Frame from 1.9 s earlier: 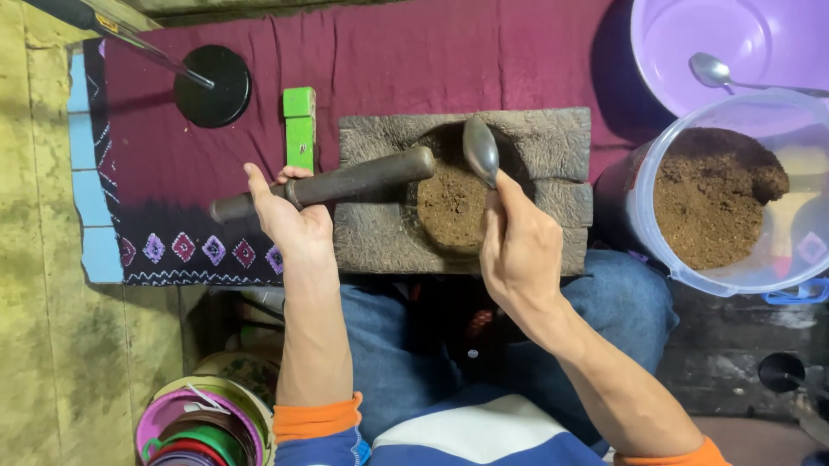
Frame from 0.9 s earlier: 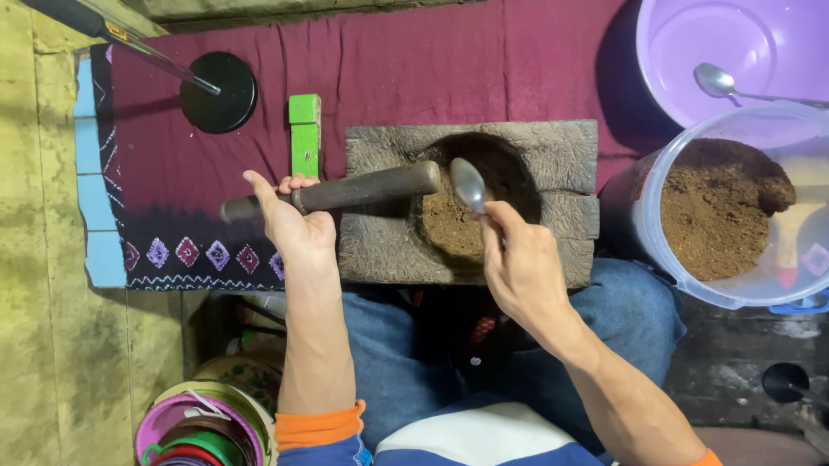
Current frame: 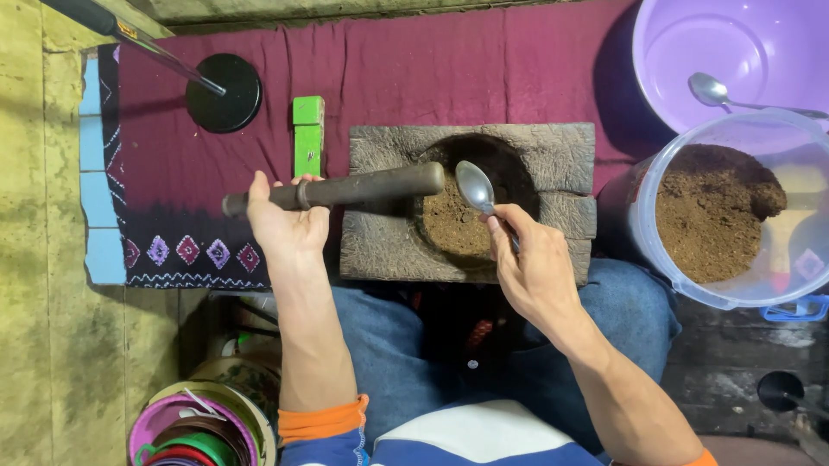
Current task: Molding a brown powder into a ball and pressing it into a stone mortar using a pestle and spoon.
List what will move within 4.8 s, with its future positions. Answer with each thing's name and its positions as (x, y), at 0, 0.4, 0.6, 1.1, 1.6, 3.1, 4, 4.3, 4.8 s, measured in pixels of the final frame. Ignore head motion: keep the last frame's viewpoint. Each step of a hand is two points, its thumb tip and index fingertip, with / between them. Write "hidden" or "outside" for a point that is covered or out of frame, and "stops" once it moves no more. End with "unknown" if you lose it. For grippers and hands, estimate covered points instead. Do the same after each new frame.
metal spoon: (492, 216) (490, 218) (494, 212) (498, 196) (472, 229) (497, 212) (485, 226) (487, 224) (489, 220)
left hand: (258, 167)/(279, 187) (250, 151)/(275, 173) (253, 155)/(275, 180) (252, 158)/(275, 183) (249, 157)/(276, 181) (247, 158)/(273, 184) stops
right hand: (494, 220)/(480, 222) (493, 223)/(480, 220) (502, 216)/(487, 212) (506, 207)/(490, 194) (480, 228)/(472, 221) (498, 228)/(488, 224) (486, 233)/(482, 229) (490, 232)/(485, 226) (495, 228)/(488, 224)

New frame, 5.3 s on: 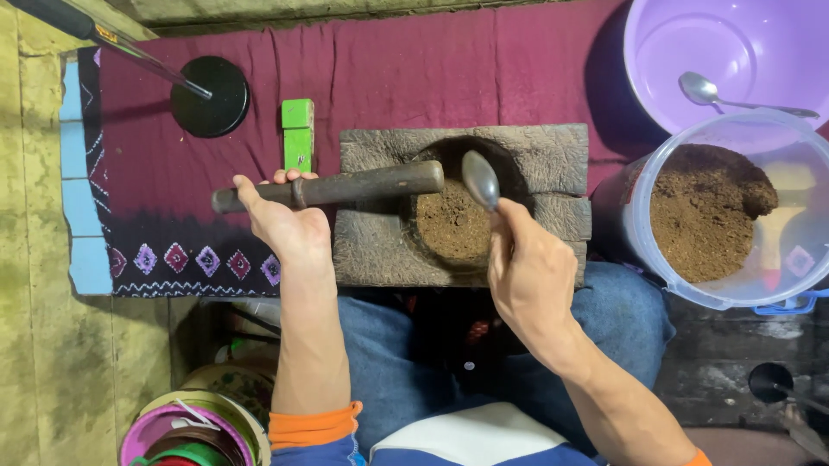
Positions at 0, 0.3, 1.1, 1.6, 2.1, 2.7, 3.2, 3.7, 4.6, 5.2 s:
dark cylindrical pestle: (329, 189) (330, 188) (327, 189) (328, 189) (328, 193) (329, 192) (325, 200) stops
metal spoon: (495, 211) (494, 214) (479, 219) (473, 219) (478, 218) (469, 219) (491, 208) (479, 241) (516, 223) (516, 227)
right hand: (496, 228)/(485, 214) (494, 235)/(482, 220) (485, 224)/(471, 226) (483, 219)/(468, 222) (485, 224)/(471, 224) (479, 216)/(462, 223) (492, 213)/(474, 218) (487, 252)/(477, 248) (472, 218)/(494, 227) (471, 221)/(491, 227)

